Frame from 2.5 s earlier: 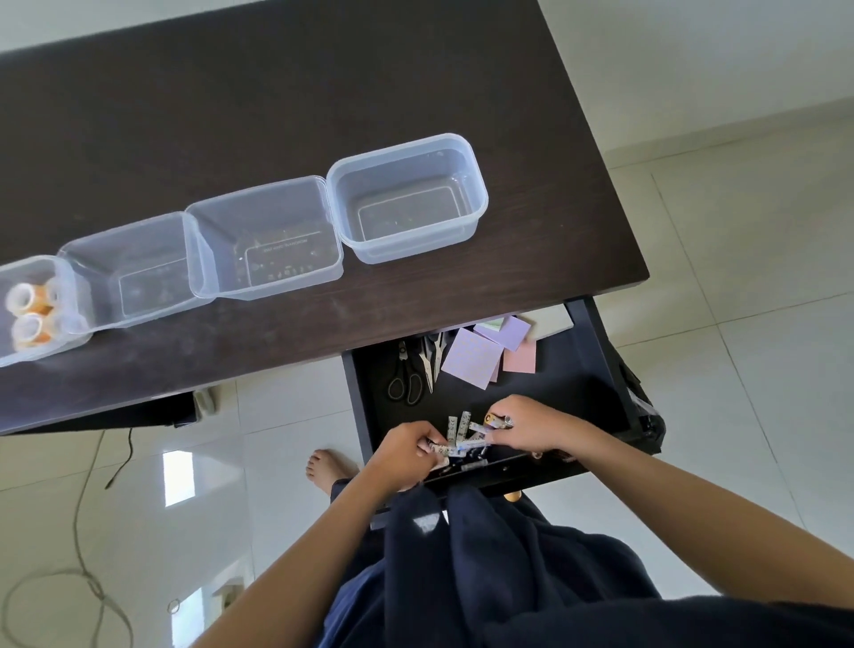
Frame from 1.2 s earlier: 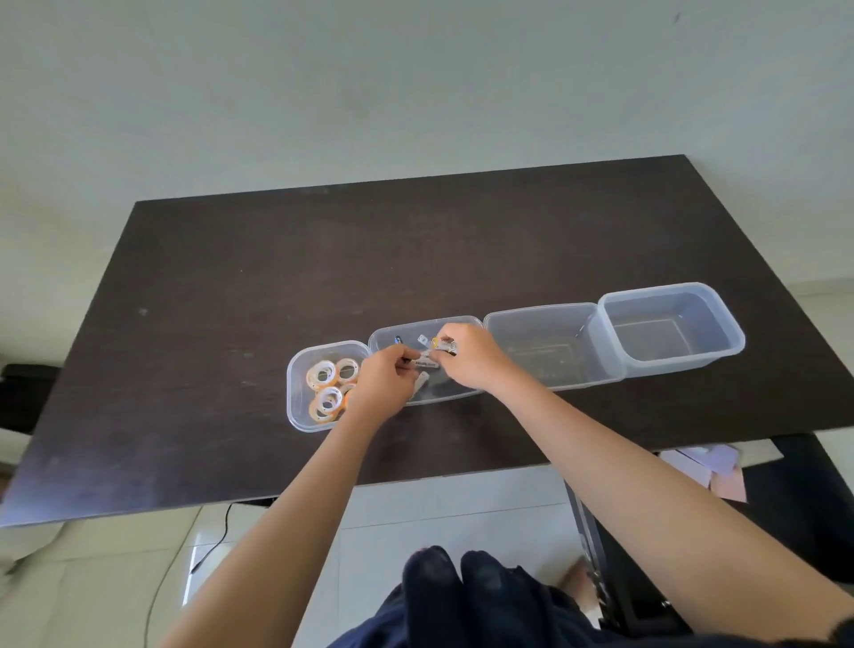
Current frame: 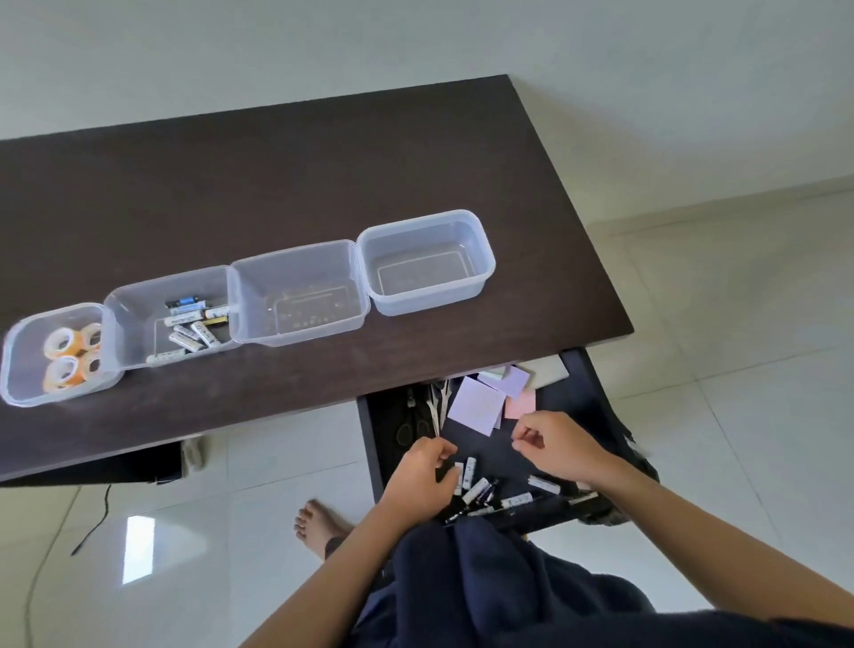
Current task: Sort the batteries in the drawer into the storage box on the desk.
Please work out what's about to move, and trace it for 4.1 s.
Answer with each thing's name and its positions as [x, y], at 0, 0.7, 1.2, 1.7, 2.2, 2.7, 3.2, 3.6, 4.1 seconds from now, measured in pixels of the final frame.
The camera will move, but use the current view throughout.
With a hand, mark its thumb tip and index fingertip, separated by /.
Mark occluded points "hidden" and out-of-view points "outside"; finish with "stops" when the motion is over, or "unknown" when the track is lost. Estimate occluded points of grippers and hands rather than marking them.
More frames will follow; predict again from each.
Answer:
second bunch of batteries: [478, 489] [490, 488] [487, 491] [490, 497] [490, 491] [486, 502] [486, 503] [489, 504] [498, 497]
left hand: [457, 467]/[456, 450] [488, 505]/[470, 473] [479, 499]/[475, 464] [482, 511]/[460, 481] [482, 516]/[481, 482] [477, 515]/[471, 504] [481, 509]/[473, 508] stops
right hand: [515, 444]/[514, 445] [517, 483]/[514, 469] [506, 495]/[489, 469] [522, 482]/[515, 467] [509, 497]/[489, 462] [506, 497]/[501, 493] [493, 507]/[505, 509] [499, 510]/[506, 510] [531, 493]/[516, 496]

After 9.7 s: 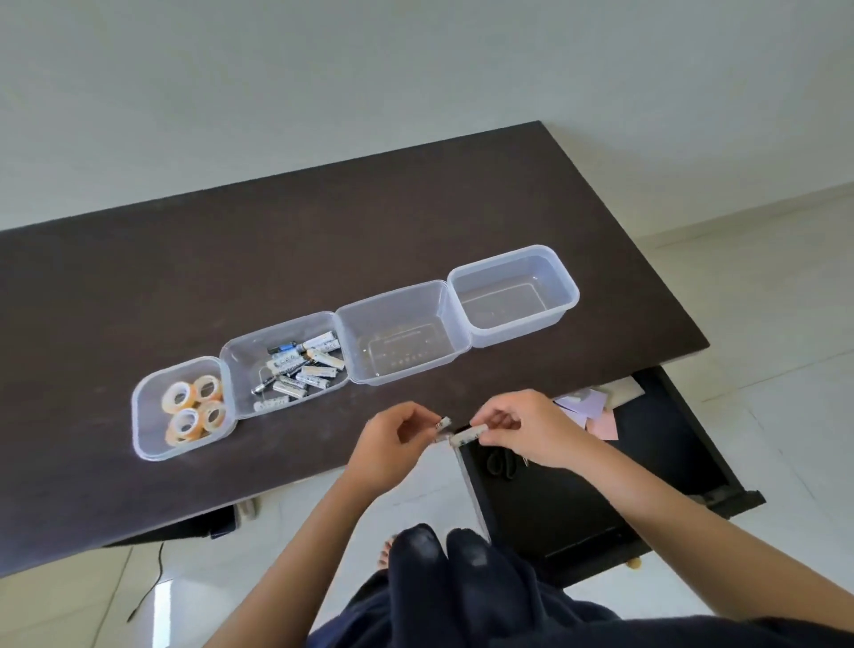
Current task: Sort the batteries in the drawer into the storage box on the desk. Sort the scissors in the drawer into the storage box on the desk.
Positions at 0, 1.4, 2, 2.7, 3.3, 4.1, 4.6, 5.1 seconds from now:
black-handled scissors: [500, 461] [500, 461] [508, 463] [517, 466] [534, 500] [533, 474] [385, 369] [392, 343]
bunch of black scissors: [519, 435] [519, 435] [519, 435] [519, 435] [550, 493] [565, 413] [469, 342] [432, 322]
large lilac sticky note pad: [572, 417] [572, 417] [557, 433] [603, 495] stops
small purple sticky note pad: [588, 402] [588, 402] [610, 423] [637, 450] [627, 458] stops
pink sticky note pad: [603, 425] [603, 425] [605, 415] [650, 446] stops
left hand: [436, 429]/[440, 425] [535, 478]/[529, 453] [530, 454]/[511, 408] [543, 499]/[538, 472] [556, 516]/[521, 482] [529, 480]/[528, 474] [377, 390]/[378, 379] [378, 340]/[393, 329]
right hand: [480, 440]/[472, 430] [570, 482]/[561, 455] [553, 447]/[536, 401] [577, 472]/[562, 443] [553, 490]/[548, 462] [571, 423]/[571, 405] [479, 342]/[485, 329] [431, 314]/[446, 295]

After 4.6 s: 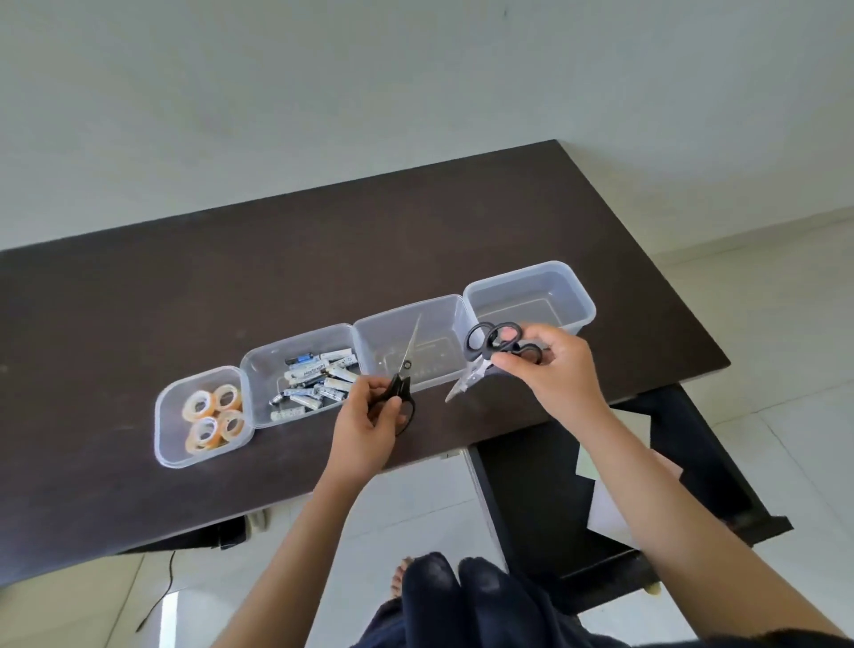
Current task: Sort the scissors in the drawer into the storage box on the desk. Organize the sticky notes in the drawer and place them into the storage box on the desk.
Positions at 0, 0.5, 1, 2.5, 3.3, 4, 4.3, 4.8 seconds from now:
black-handled scissors: [402, 381] [408, 355] [403, 367] stops
bunch of black scissors: [486, 355] [450, 336] [437, 341] [445, 348] stops
green sticky note pad: [587, 462] [587, 462] [587, 462] [587, 462] [597, 466] [597, 458] [585, 498] [556, 515]
cream sticky note pad: [632, 426] [632, 426] [632, 426] [621, 428] [626, 436] [610, 463] [582, 485] [554, 504]
left hand: [393, 402]/[394, 390] [394, 352]/[410, 341] [398, 356]/[387, 318] [629, 514]/[599, 433] [600, 482]/[594, 463] [592, 457]/[587, 446] [576, 500]/[575, 483] [545, 511]/[542, 496]
right hand: [495, 356]/[501, 344] [448, 327]/[463, 309] [434, 332]/[445, 308] [645, 464]/[632, 409] [647, 440]/[648, 434] [620, 459]/[630, 450] [607, 467]/[611, 469] [605, 521]/[583, 492]

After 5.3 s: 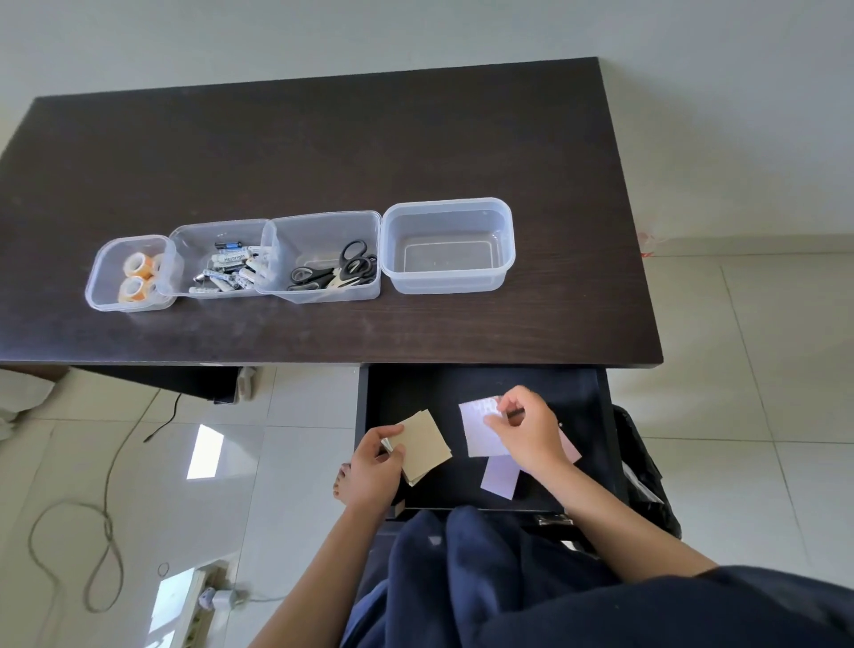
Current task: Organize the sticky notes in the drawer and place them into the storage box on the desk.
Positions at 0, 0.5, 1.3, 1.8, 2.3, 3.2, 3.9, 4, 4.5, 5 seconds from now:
cream sticky note pad: [419, 445] [440, 457] hidden hidden hidden hidden hidden hidden hidden hidden
large lilac sticky note pad: [484, 426] [467, 428] [468, 428] [471, 435] [448, 461] [449, 465] [446, 500] [444, 501] [434, 502] [442, 480]
small purple sticky note pad: hidden hidden hidden hidden [507, 444] [501, 424] [439, 444] stops
left hand: [404, 443]/[404, 428] [450, 416]/[436, 415] [453, 417]/[442, 377] [463, 433]/[456, 389] [430, 458]/[435, 424] [439, 462]/[435, 424] [436, 435]/[431, 409] [428, 433]/[430, 412] [397, 428]/[428, 416] [430, 438]/[421, 400]
right hand: [491, 419]/[500, 416] [472, 412]/[485, 408] [469, 421]/[478, 385] [472, 422]/[485, 384] [517, 466]/[511, 422] [506, 425]/[507, 415] [443, 459]/[456, 433] [447, 460]/[464, 439] [465, 456]/[450, 441] [450, 479]/[446, 436]

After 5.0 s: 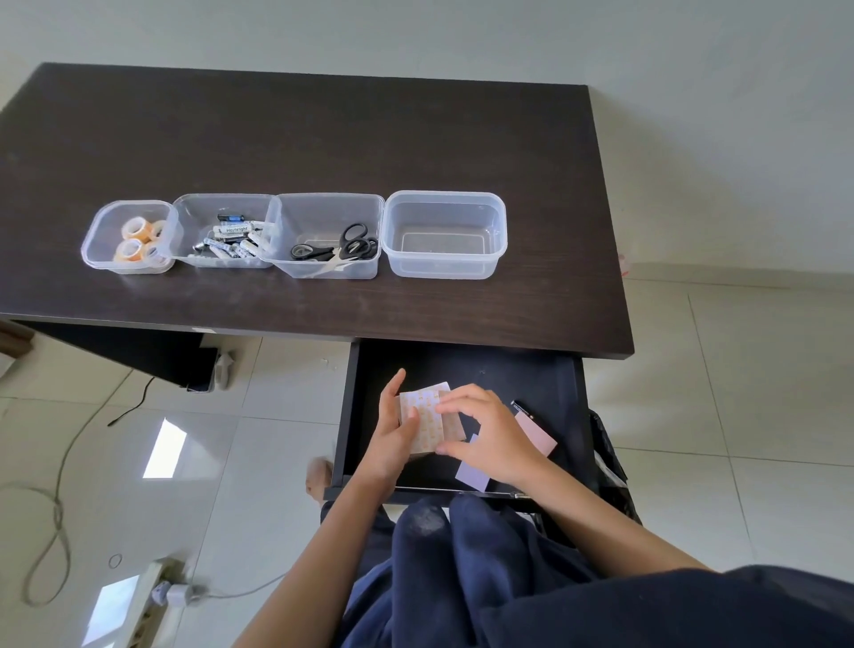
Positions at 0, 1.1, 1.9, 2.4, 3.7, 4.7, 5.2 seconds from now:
large lilac sticky note pad: [435, 425] [425, 417] [445, 391] [452, 397] [456, 396] [448, 383] [445, 386]
small lilac sticky note pad: [472, 474] [474, 445] [440, 386] [452, 396] [454, 394] [448, 379] [444, 383]
left hand: [418, 408]/[412, 373] [407, 405]/[416, 383] [426, 363]/[437, 348] [442, 371]/[443, 341] [455, 374]/[435, 351] [449, 375]/[452, 343] [446, 382]/[447, 346]
right hand: [434, 447]/[433, 407] [473, 440]/[474, 420] [427, 428]/[427, 369] [468, 360]/[475, 350] [469, 360]/[466, 360] [446, 364]/[440, 347] [449, 363]/[450, 330]

